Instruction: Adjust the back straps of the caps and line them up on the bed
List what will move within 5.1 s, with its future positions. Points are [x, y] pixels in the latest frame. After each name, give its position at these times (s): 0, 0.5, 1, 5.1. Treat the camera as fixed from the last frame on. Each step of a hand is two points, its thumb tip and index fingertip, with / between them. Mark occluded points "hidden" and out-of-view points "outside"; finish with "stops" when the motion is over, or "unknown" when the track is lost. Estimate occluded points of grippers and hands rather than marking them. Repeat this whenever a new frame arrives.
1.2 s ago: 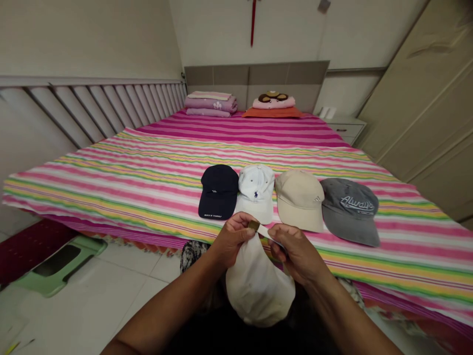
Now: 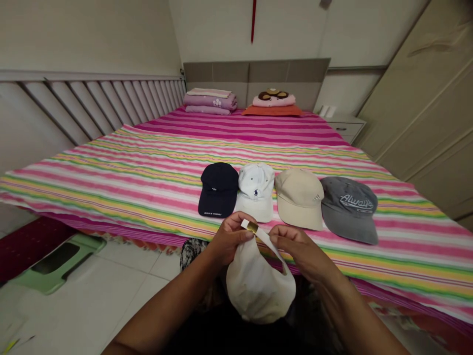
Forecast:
white CK logo cap: [259, 280] [259, 282] [259, 283] [249, 227]
left hand: [254, 235]/[252, 224] [254, 241]/[253, 229] [236, 224]/[258, 233] [214, 250]/[220, 231]

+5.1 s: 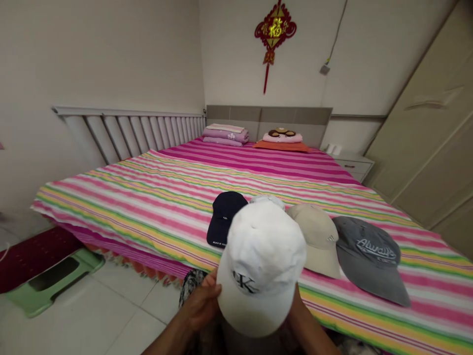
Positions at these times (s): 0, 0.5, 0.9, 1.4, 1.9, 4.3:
white CK logo cap: [262, 264] [190, 195] [194, 208] [192, 212] stops
left hand: [224, 286]/[231, 264] [176, 220]/[175, 209] [175, 222]/[176, 214] [174, 224]/[173, 217] [177, 232]/[166, 230] unknown

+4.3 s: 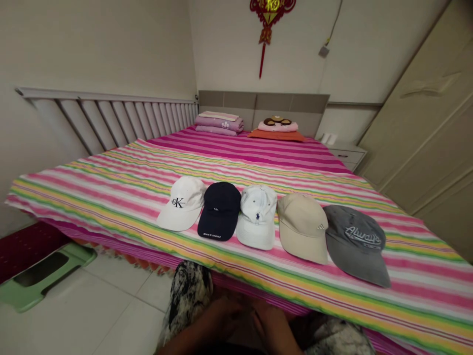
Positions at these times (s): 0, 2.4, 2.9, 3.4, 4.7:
white CK logo cap: [183, 203] [184, 200] [193, 173] [263, 254] [286, 328]
right hand: [255, 305]/[249, 306] [329, 229]/[330, 232] [307, 226]/[307, 222] [284, 212]/[279, 211] [284, 264]/[284, 275]

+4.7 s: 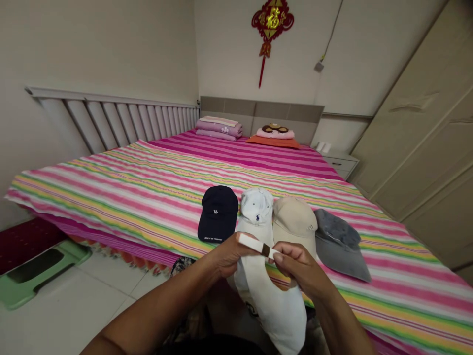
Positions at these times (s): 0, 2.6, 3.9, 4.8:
white CK logo cap: [272, 301] [191, 204] [191, 204] hidden
navy cap: [218, 213] [236, 243] [217, 271] [199, 208]
left hand: [265, 252]/[261, 250] [213, 216]/[217, 218] [210, 223]/[209, 229] [192, 190]/[192, 198]
right hand: [274, 253]/[274, 265] [274, 277]/[265, 258] [266, 230]/[261, 237] [220, 206]/[217, 210]

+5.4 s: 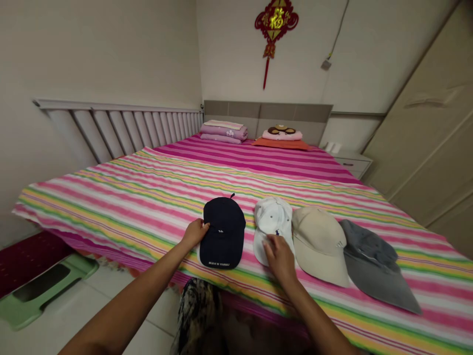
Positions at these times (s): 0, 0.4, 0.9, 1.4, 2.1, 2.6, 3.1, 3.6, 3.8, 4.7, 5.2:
pale blue polo cap: [272, 224] [273, 231] [282, 249] [291, 312] outside outside [284, 351] [240, 323] [233, 314] [218, 234] [225, 230]
left hand: [208, 223]/[206, 225] [203, 218]/[201, 213] [248, 217]/[260, 231] [276, 267]/[288, 251] [303, 303]/[312, 294] [306, 296]/[291, 293] [264, 272]/[261, 274] [223, 254]/[222, 247] [214, 244]/[216, 237] [220, 217]/[218, 207] [232, 221]/[232, 216]
right hand: [265, 242]/[265, 238] [285, 266]/[282, 244] [299, 290]/[301, 267] [343, 291]/[332, 275] [332, 285]/[329, 291] [315, 287]/[318, 296] [296, 261]/[302, 272] [269, 240]/[276, 249] [264, 233]/[268, 240] [281, 236]/[282, 233] [320, 224]/[322, 225]

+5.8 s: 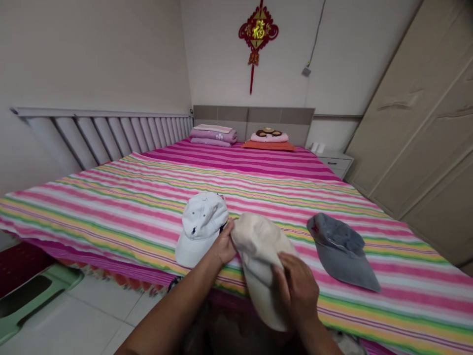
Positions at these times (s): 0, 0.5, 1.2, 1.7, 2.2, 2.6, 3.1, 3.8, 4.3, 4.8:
beige cap: [265, 264] [266, 325] [260, 342] [197, 255] [196, 227] [199, 227] stops
gray Always cap: [341, 249] [341, 249] [341, 249] [341, 249] [341, 249] [341, 249] [341, 247] [266, 281] [268, 354] outside
left hand: [237, 222]/[244, 224] [263, 266]/[278, 268] [261, 279]/[249, 286] [190, 189]/[195, 184] [202, 199]/[199, 188] [218, 224]/[220, 210] [218, 283]/[229, 275] [241, 229]/[250, 234] [280, 309]/[279, 294] [278, 315]/[273, 308]
right hand: [280, 268]/[277, 258] [285, 273]/[275, 251] [271, 263]/[278, 274] [245, 197]/[242, 202] [220, 204]/[221, 204] [238, 227]/[237, 222] [372, 272]/[375, 276] [301, 332]/[291, 313] [296, 308]/[285, 308] [291, 320]/[280, 306]

